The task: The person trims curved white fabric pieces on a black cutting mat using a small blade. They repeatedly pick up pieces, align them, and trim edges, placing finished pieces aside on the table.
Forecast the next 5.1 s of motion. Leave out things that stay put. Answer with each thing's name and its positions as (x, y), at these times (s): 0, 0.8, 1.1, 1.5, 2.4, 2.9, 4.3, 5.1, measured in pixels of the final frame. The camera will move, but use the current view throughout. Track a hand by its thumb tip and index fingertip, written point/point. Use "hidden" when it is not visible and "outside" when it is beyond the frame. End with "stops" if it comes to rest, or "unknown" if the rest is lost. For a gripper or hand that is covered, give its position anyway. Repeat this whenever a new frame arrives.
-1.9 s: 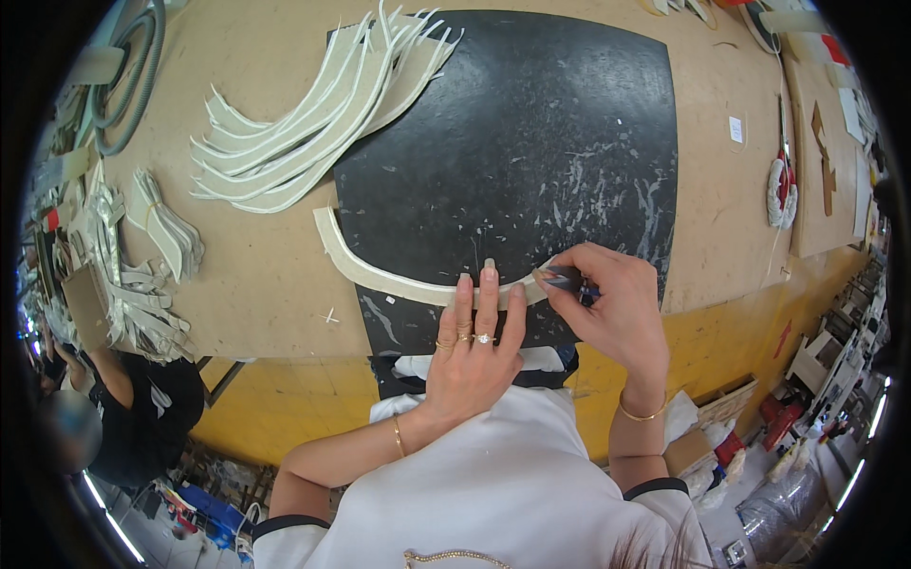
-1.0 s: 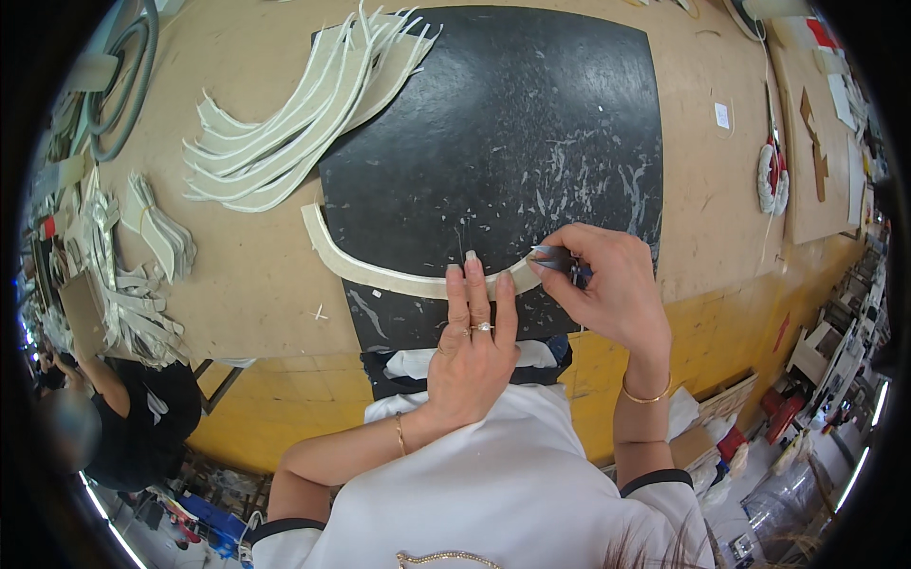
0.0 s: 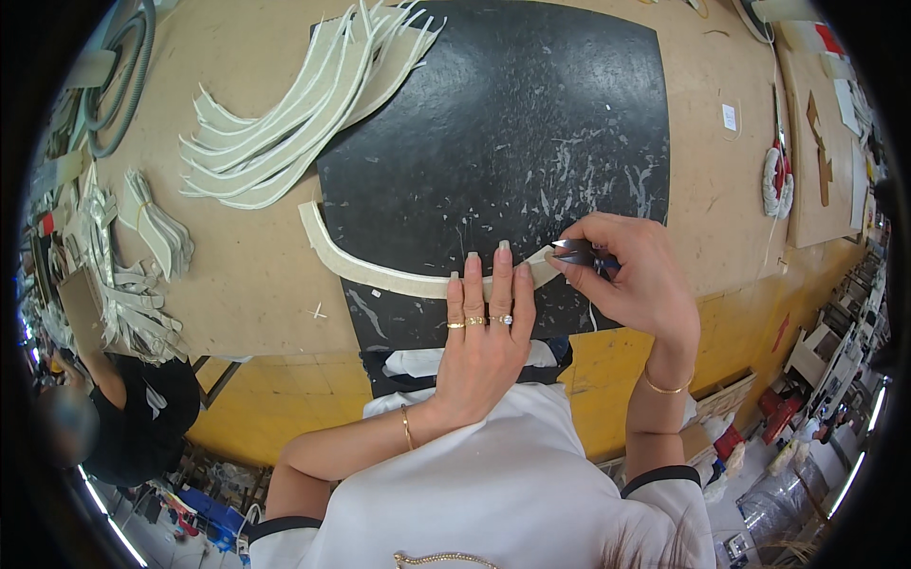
curved cream fabric piece: (413, 284) (416, 287) (416, 288) (419, 285) (434, 249) (438, 248) (456, 241) (550, 174)
blue-handled thread snips: (584, 255) (590, 239) (586, 238) (576, 237) hidden hidden (611, 243) (638, 299)
thin white tape strand: (551, 248) (550, 239) (550, 237) (544, 235) (668, 174) (673, 187) (659, 180) (659, 180)
left hand: (510, 315)/(515, 267) (521, 299)/(527, 257) (522, 297)/(529, 255) (528, 293)/(528, 255) (564, 273)/(555, 197) (566, 275)/(560, 202) (549, 309)/(540, 243) (579, 242)/(555, 162)
right hand: (563, 265)/(567, 247) (562, 244)/(581, 237) (564, 242)/(577, 232) (563, 241)/(577, 229) (620, 232)/(636, 182) (604, 224)/(611, 178) (583, 217)/(600, 214) (642, 250)/(608, 229)

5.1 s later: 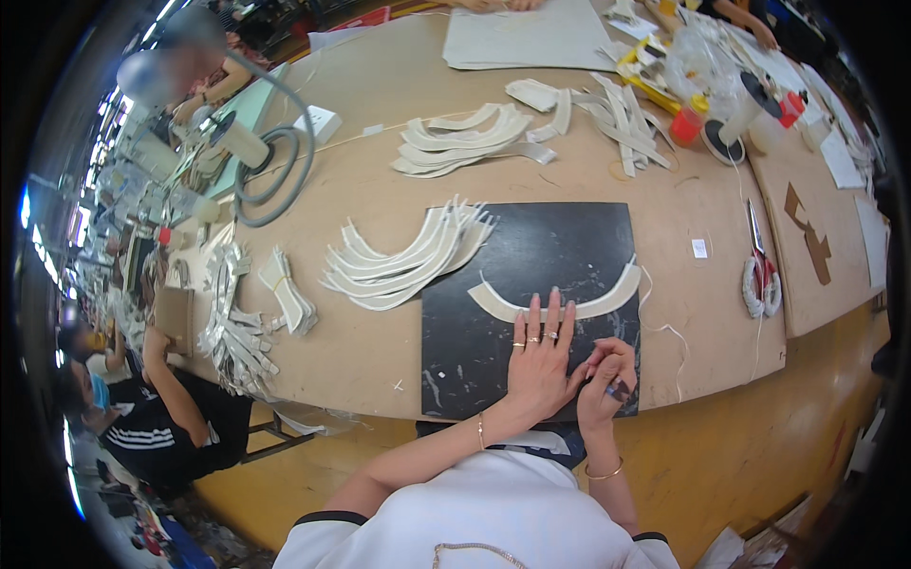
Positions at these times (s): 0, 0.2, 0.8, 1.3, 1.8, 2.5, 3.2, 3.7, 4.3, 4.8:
blue-handled thread snips: (618, 390) (653, 355) (659, 318) (663, 303) (552, 391) (558, 411) (514, 385) (518, 352) stops
thin white tape strand: (651, 320) (651, 320) (648, 287) (594, 322) (516, 367) (520, 412) (488, 387) (500, 344) stops
left hand: (584, 362)/(565, 305) (554, 369)/(529, 313) (526, 349)/(493, 295) (527, 359)/(517, 310) (516, 371)/(540, 360) (524, 363)/(513, 298) (463, 372)/(477, 366) (473, 332)/(469, 328) (474, 331)/(470, 326) (470, 340)/(472, 321)
right hand: (614, 353)/(597, 345) (637, 333)/(642, 332) (653, 314)/(659, 301) (646, 294)/(650, 306) (518, 394)/(523, 376) (534, 421)/(515, 403) (480, 390)/(481, 382) (504, 347)/(516, 351) stops

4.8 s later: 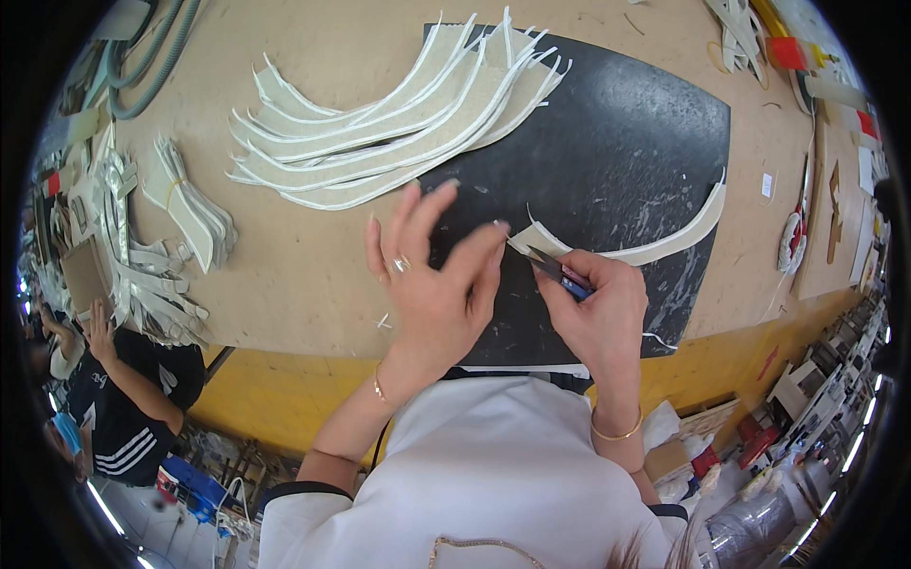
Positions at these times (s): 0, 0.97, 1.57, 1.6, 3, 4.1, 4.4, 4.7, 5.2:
blue-handled thread snips: (559, 272) (558, 272) (559, 280) (559, 280) (559, 269) (580, 274) stops
thin white tape strand: (518, 246) (517, 249) (519, 256) (519, 256) (523, 247) (540, 257) (542, 259) (544, 262) (548, 264)
left hand: (493, 252)/(501, 227) (490, 247)/(485, 237) (487, 245)/(485, 232) (488, 245)/(485, 233) (461, 271)/(507, 234) (476, 293)/(517, 244) (483, 285)/(520, 244) (479, 286)/(520, 253) (488, 295)/(525, 262)
right hand: (544, 270)/(556, 269) (543, 271)/(554, 269) (542, 278)/(552, 275) (542, 278)/(552, 276) (543, 269)/(557, 270) (567, 276)/(569, 279) (565, 281)/(568, 282) (567, 276)/(569, 274) (569, 281)/(574, 272)

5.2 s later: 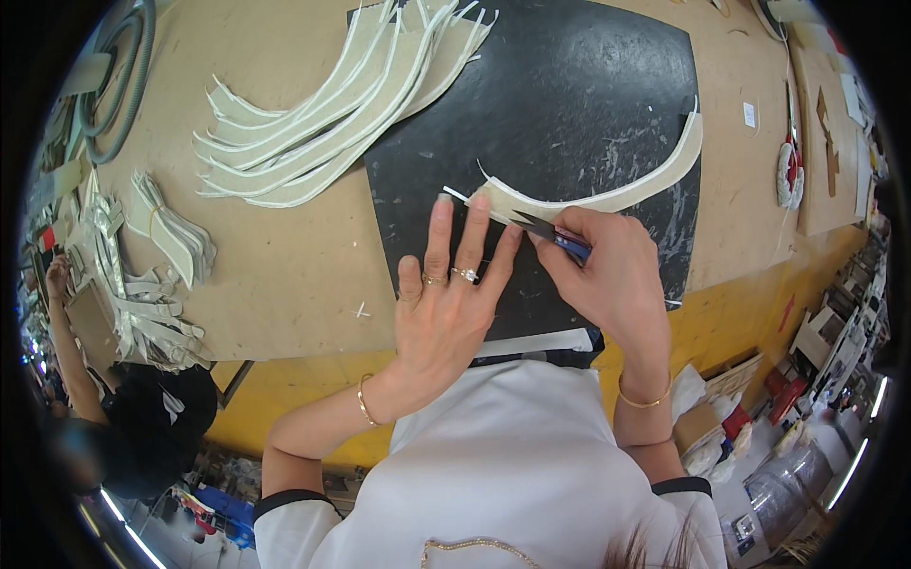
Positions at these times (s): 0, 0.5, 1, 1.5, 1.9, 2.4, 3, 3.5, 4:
curved cream fabric piece: (598, 203) (597, 203) (598, 200) (580, 213) (561, 211) stops
blue-handled thread snips: (554, 235) (590, 236) (590, 231) (538, 219) (514, 218) (571, 230) (565, 223) (567, 252) (572, 224)
thin white tape strand: (522, 228) (545, 230) (550, 229) (511, 223) (492, 224) (521, 226) (527, 224) (524, 230) (534, 223)
left hand: (466, 270)/(498, 229) (469, 280)/(513, 227) (476, 282)/(529, 231) (439, 272)/(490, 219) (446, 283)/(470, 215) (443, 281)/(476, 224) (445, 287)/(497, 224) (468, 285)/(495, 219) (479, 278)/(517, 223)
right hand: (547, 241)/(553, 231) (579, 243)/(584, 237) (579, 236)/(586, 229) (541, 226)/(555, 229) (518, 232)/(537, 243) (557, 233)/(565, 226) (554, 225)/(566, 226) (550, 249)/(561, 233) (557, 227)/(568, 221)

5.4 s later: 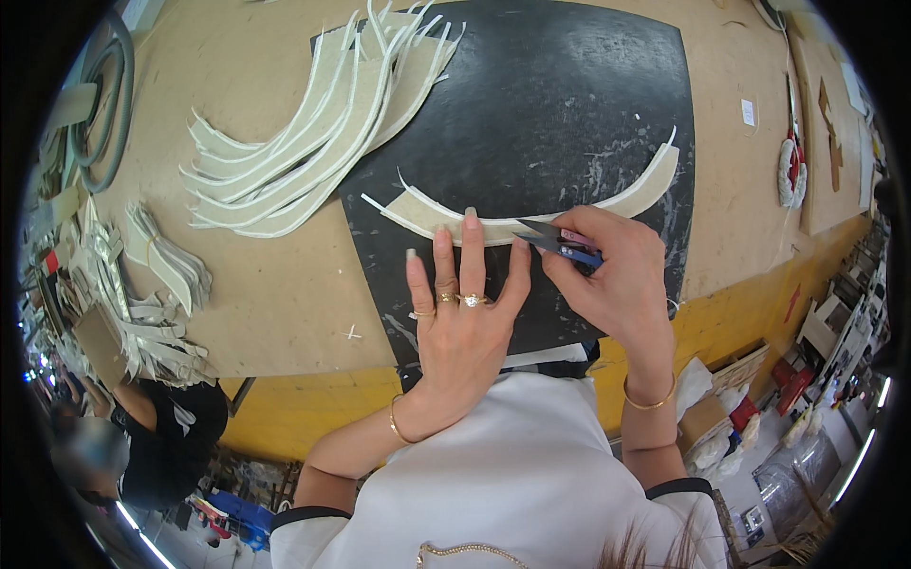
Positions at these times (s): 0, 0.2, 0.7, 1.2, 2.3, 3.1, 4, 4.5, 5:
curved cream fabric piece: (531, 229) (518, 228) (504, 237) (504, 235) (500, 232) (498, 228) (458, 285) (448, 273) (447, 272)
blue-handled thread snips: (561, 245) (540, 242) (514, 246) (583, 245) (592, 240) (597, 226) (539, 261) (518, 264) (561, 248)
thin white tape strand: (534, 243) (512, 243) (484, 247) (531, 244) (553, 241) (571, 236) (510, 272) (502, 274) (524, 262)
left hand: (487, 287)/(518, 242) (467, 304)/(494, 245) (467, 306)/(452, 250) (481, 301)/(478, 245) (530, 301)/(532, 242) (534, 293)/(556, 241) (451, 306)/(406, 299) (503, 319)/(487, 269) (503, 316)/(500, 266)
right hand: (549, 250)/(559, 231) (532, 249)/(542, 237) (506, 257)/(516, 242) (564, 248)/(570, 236) (578, 245)/(588, 232) (588, 237)/(597, 230) (530, 272)/(545, 266) (519, 275)/(528, 266) (555, 260)/(564, 247)

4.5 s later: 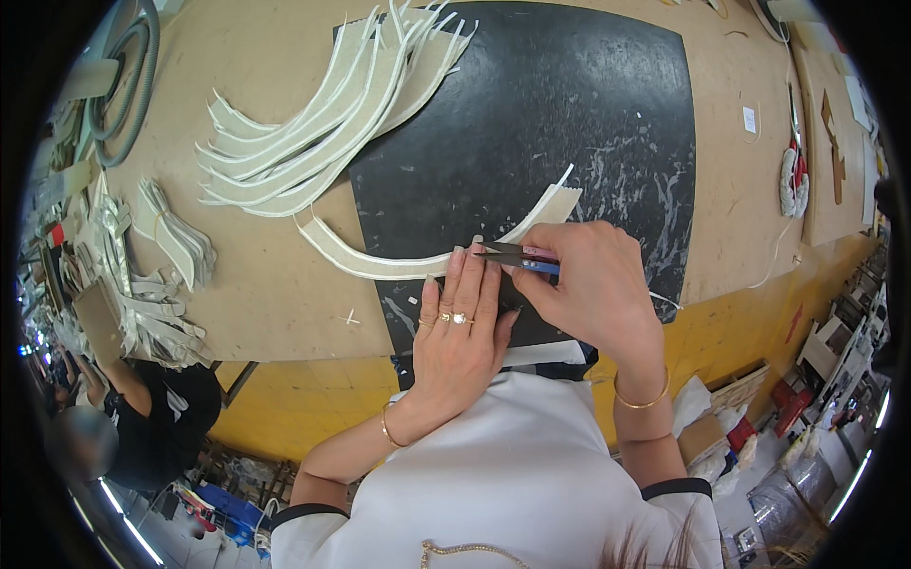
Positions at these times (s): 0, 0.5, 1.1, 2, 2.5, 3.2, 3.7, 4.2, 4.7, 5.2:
curved cream fabric piece: (450, 265) (450, 264) (443, 258) (427, 281) (422, 284) (420, 283) (418, 286) (423, 285) (416, 280) (409, 282)
blue-handled thread snips: (520, 257) (563, 243) (539, 244) (553, 235) (544, 234) (559, 199) (549, 202) (554, 166) (604, 71) (610, 24)
thin white tape strand: (504, 267) (526, 257) (526, 256) (524, 254) (528, 249) (538, 228) (654, 265) (647, 231) (577, 145) (530, 85)
left hand: (503, 314)/(489, 262) (503, 312)/(502, 259) (499, 312)/(510, 262) (491, 315)/(503, 269) (503, 323)/(510, 262) (504, 312)/(509, 253) (544, 306)/(543, 249) (535, 294)/(535, 247) (532, 270)/(528, 243) (534, 263)/(532, 244)
right hand: (520, 267)/(529, 260) (557, 254)/(566, 242) (541, 255)/(554, 245) (548, 250)/(552, 234) (547, 243)/(553, 232) (556, 214)/(575, 197) (559, 217)/(567, 199) (557, 191)/(562, 167) (614, 123)/(618, 113) (610, 46)/(623, 14)

